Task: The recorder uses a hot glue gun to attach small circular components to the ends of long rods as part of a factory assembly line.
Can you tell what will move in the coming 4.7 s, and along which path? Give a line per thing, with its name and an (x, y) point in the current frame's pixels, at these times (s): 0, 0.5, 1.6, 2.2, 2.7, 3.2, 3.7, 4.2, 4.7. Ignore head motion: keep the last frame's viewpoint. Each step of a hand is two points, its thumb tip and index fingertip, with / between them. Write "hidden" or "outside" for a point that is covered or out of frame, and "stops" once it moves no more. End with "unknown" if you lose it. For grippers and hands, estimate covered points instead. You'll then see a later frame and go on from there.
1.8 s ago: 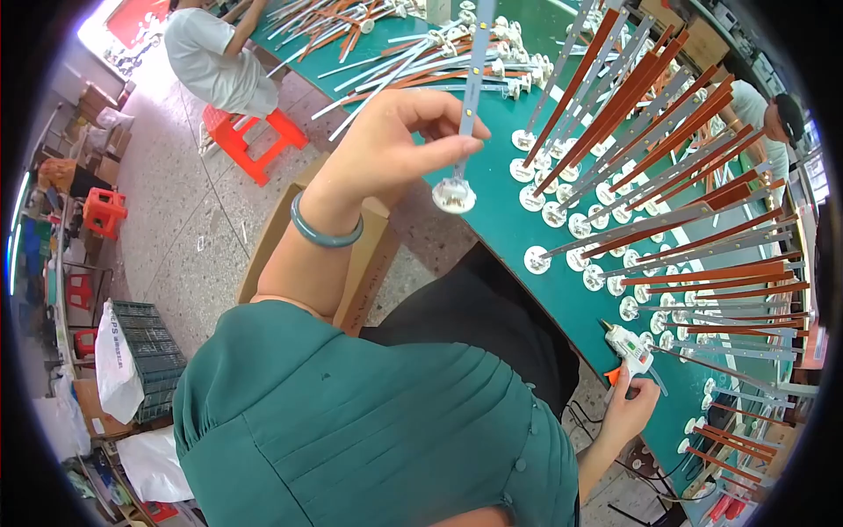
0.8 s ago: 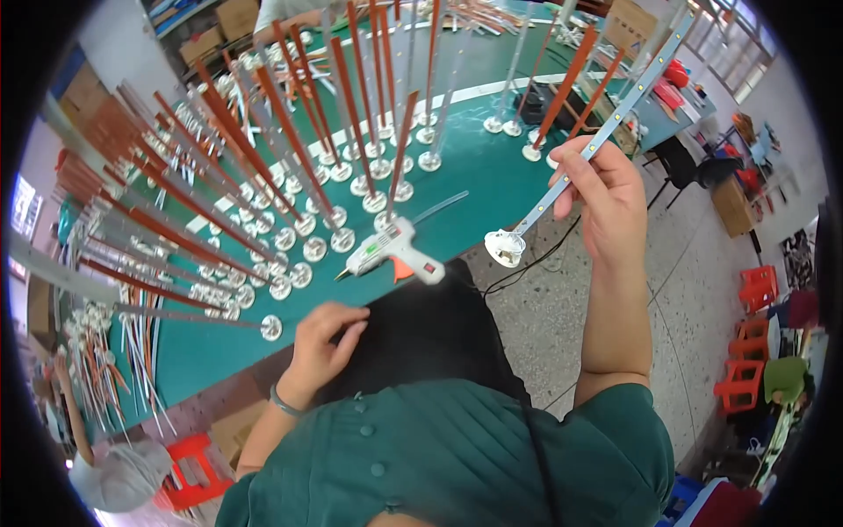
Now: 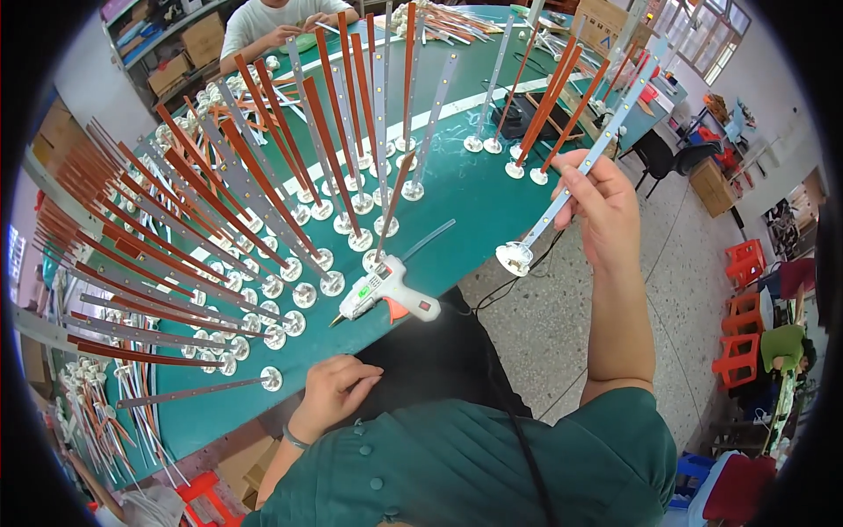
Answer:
white hot glue gun: (383, 289) (383, 289) (383, 289) (384, 286) (371, 318) (322, 351) (315, 354) (319, 344) (315, 353)
LED strip with round white base: (593, 154) (644, 169) (617, 131) hidden hidden hidden hidden hidden hidden
LED strip with round white base: (191, 393) (191, 393) (191, 393) (191, 393) (180, 382) (177, 361) (172, 355) (173, 391) (175, 362)
left hand: (373, 379)/(377, 372) (373, 378)/(374, 372) (365, 372)/(367, 367) (353, 419)/(351, 417) (265, 378)/(258, 370) (266, 371)/(261, 370) (266, 372)/(262, 371) (261, 376)/(259, 371) (262, 383)/(258, 373)
right hand: (570, 168)/(555, 158) (623, 171)/(616, 162) (609, 129)/(623, 126) (417, 308)/(421, 276) (404, 344)/(394, 334) (346, 366)/(337, 361) (340, 368)/(339, 362) (344, 362)/(335, 354) (341, 368)/(333, 362)

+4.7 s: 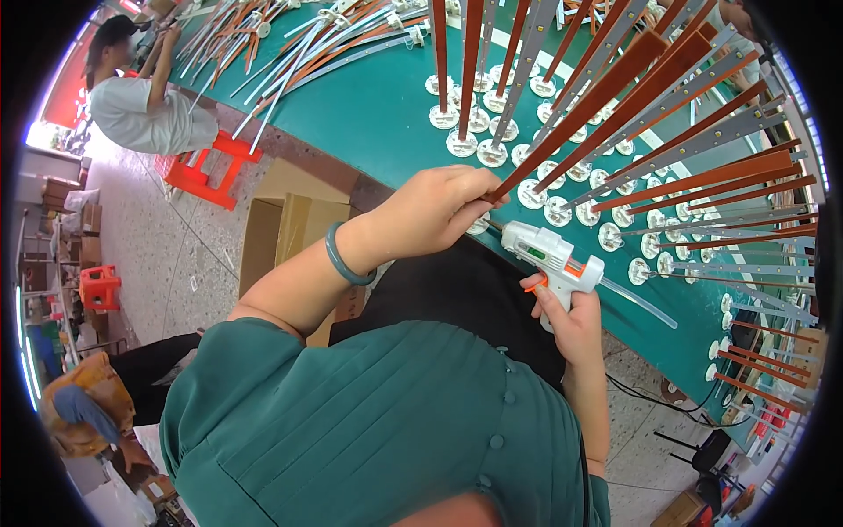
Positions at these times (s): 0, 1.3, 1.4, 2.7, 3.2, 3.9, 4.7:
white hot glue gun: (551, 258) (581, 260) (581, 256) (596, 261) (597, 259) (561, 252) (540, 239)
LED strip with round white base: (569, 125) (361, 55) (382, 32) (405, 60) stops
LED strip with round white base: hidden hidden hidden (236, 39) (262, 108) (550, 91) (573, 117)
left hand: (484, 207)/(498, 199) (400, 117)/(406, 104) (397, 78)/(401, 67) outside (335, 114)/(353, 107) (497, 178)/(493, 169) (498, 182)/(493, 175)
right hand: (540, 288)/(535, 272) (564, 294)/(562, 268) (566, 290)/(563, 265) (578, 292)/(578, 265) (578, 292)/(577, 265) (548, 283)/(546, 259) (532, 265)/(529, 249)

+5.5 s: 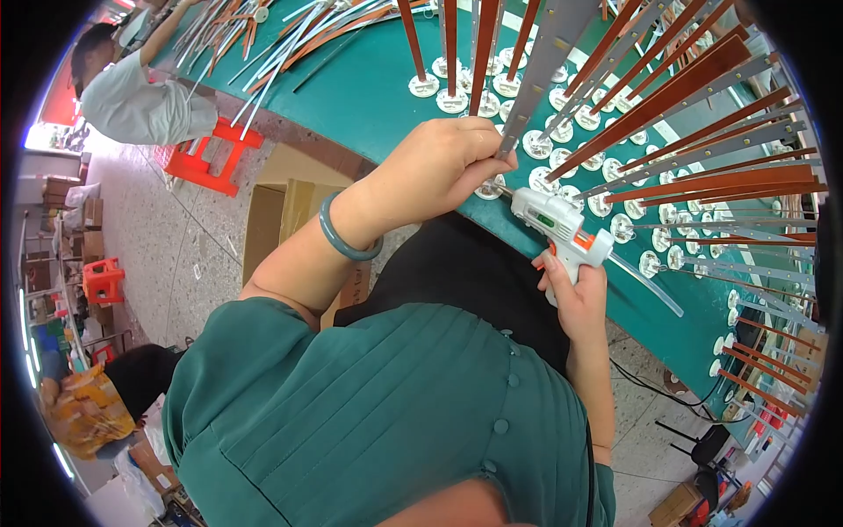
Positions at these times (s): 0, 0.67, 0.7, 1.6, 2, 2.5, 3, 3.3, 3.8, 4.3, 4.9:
white hot glue gun: (560, 228) (562, 239) (562, 238) (551, 226) (559, 228) (601, 258) (624, 289) (631, 296) (608, 284) (618, 289) (606, 283)
LED strip with round white base: (537, 79) (592, 99) (600, 106) (556, 86) (540, 79) (561, 84) (554, 86) (462, 107) (485, 171) (509, 163) (506, 155)
left hand: (498, 167)/(505, 161) (499, 162)/(515, 161) (500, 162)/(515, 161) (500, 174)/(515, 168) (501, 171)/(512, 167) (513, 180)/(509, 166) (489, 195)/(511, 178) (491, 205)/(520, 212) (516, 260)/(548, 280) (528, 238)/(556, 258) (527, 261)/(548, 284)
right hand: (550, 256)/(545, 248) (553, 267)/(546, 255) (553, 267)/(546, 256) (542, 256)/(539, 243) (549, 257)/(546, 242) (571, 291)/(576, 259) (570, 310)/(593, 274) (570, 312)/(600, 275) (550, 299)/(590, 252) (546, 318)/(579, 274) (542, 307)/(574, 266)

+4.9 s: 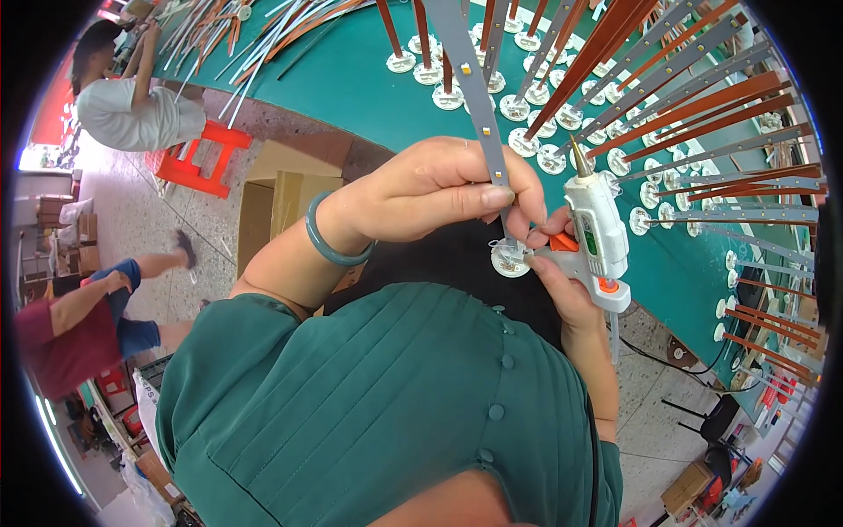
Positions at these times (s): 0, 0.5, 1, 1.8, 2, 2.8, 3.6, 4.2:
white hot glue gun: (595, 235) (605, 249) (597, 255) (596, 256) (595, 254) (600, 249) (586, 238) (536, 205)
LED strip with round white base: (478, 105) (307, 18) outside stops
LED strip with round white base: hidden hidden hidden (317, 12) (305, 11) (184, 61) (570, 97) (517, 77)
left hand: (504, 193)/(530, 219) (323, 33)/(344, 25) outside outside outside (195, 47)/(198, 20) (472, 144)/(472, 134) (460, 143)/(459, 139)
right hand: (532, 264)/(561, 219) (570, 264)/(579, 233) (561, 264)/(571, 228) (562, 267)/(569, 237) (562, 265)/(569, 234) (566, 261)/(572, 233) (572, 256)/(568, 229) (517, 219)/(522, 211)

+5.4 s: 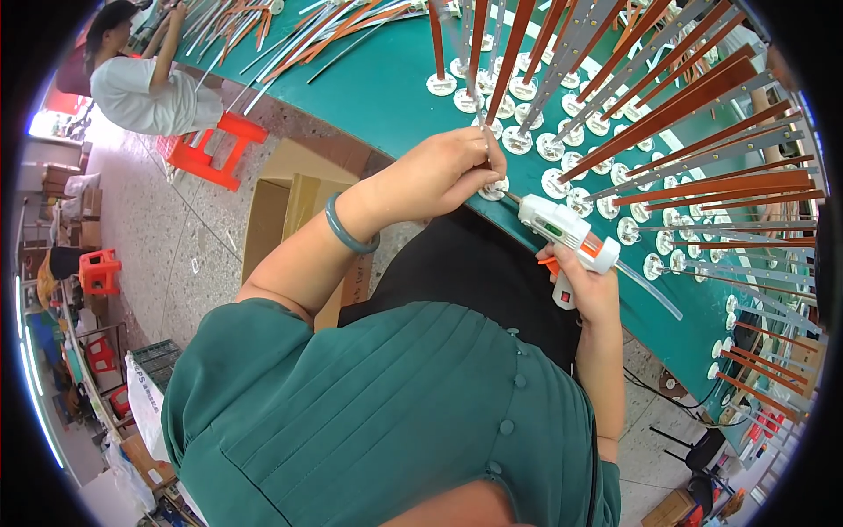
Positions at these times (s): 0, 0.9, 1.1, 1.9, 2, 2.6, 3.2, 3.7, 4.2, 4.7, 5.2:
white hot glue gun: (566, 236) (559, 234) (561, 234) (593, 260) (594, 260) (597, 259) (593, 259) (597, 256) (572, 240) (556, 226) (559, 225)
LED strip with round white base: (468, 86) (569, 97) (571, 92) outside outside outside hidden hidden hidden hidden hidden
LED strip with round white base: hidden hidden hidden hidden hidden (338, 28) (241, 55) (420, 60) (600, 102) (592, 82) (583, 75)
left hand: (495, 177)/(500, 171) (500, 182)/(516, 177) (502, 183)/(516, 177) (455, 22)/(451, 18) (461, 23)/(453, 17) (382, 21)/(380, 14) outside (452, 134)/(452, 129) (521, 171)/(508, 163) stops
right hand: (555, 245)/(552, 231) (544, 244)/(543, 234) (546, 241)/(546, 238) (587, 281)/(577, 254) (588, 280)/(577, 251) (592, 282)/(579, 261) (584, 281)/(574, 253) (587, 279)/(577, 255) (555, 252)/(558, 231) (537, 240)/(541, 222) (539, 238)/(542, 222)

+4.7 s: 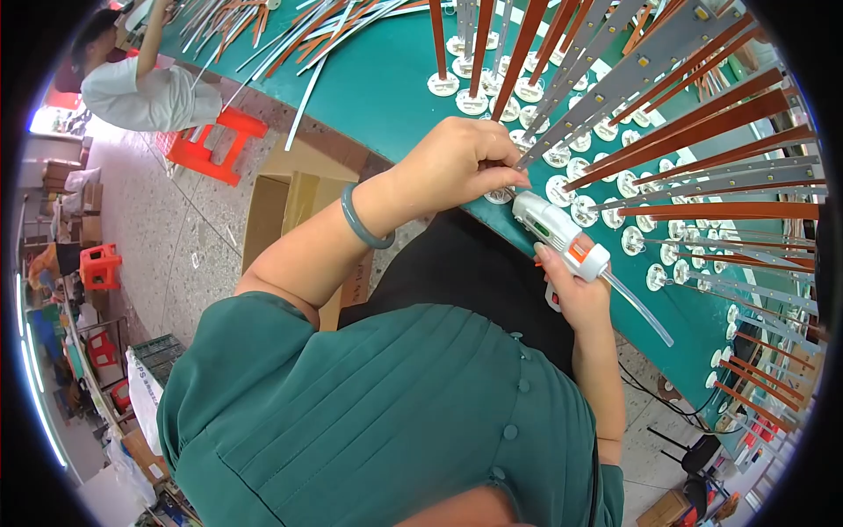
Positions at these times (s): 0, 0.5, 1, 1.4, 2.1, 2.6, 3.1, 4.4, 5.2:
white hot glue gun: (558, 236) (562, 235) (564, 250) (560, 240) (596, 258) (601, 261) (605, 263) (598, 264) (568, 257)
LED strip with round white base: (606, 95) (597, 86) (576, 79) (581, 93) (404, 52) outside stops
LED strip with round white base: hidden hidden hidden hidden hidden hidden hidden (182, 58) (594, 123)
left hand: (518, 180)/(512, 176) (521, 178)/(511, 172) (515, 185)/(528, 177) (515, 188)/(521, 183) (458, 163)/(468, 151) (432, 31)/(437, 23) (403, 31)/(416, 14) (199, 29)/(202, 5) (521, 191)/(523, 181)
right hand: (539, 250)/(543, 231) (541, 248)/(545, 230) (548, 265)/(551, 239) (542, 253)/(546, 232) (580, 274)/(576, 256) (588, 282)/(583, 257) (594, 283)/(586, 257) (582, 284)/(576, 261) (548, 273)/(551, 247)

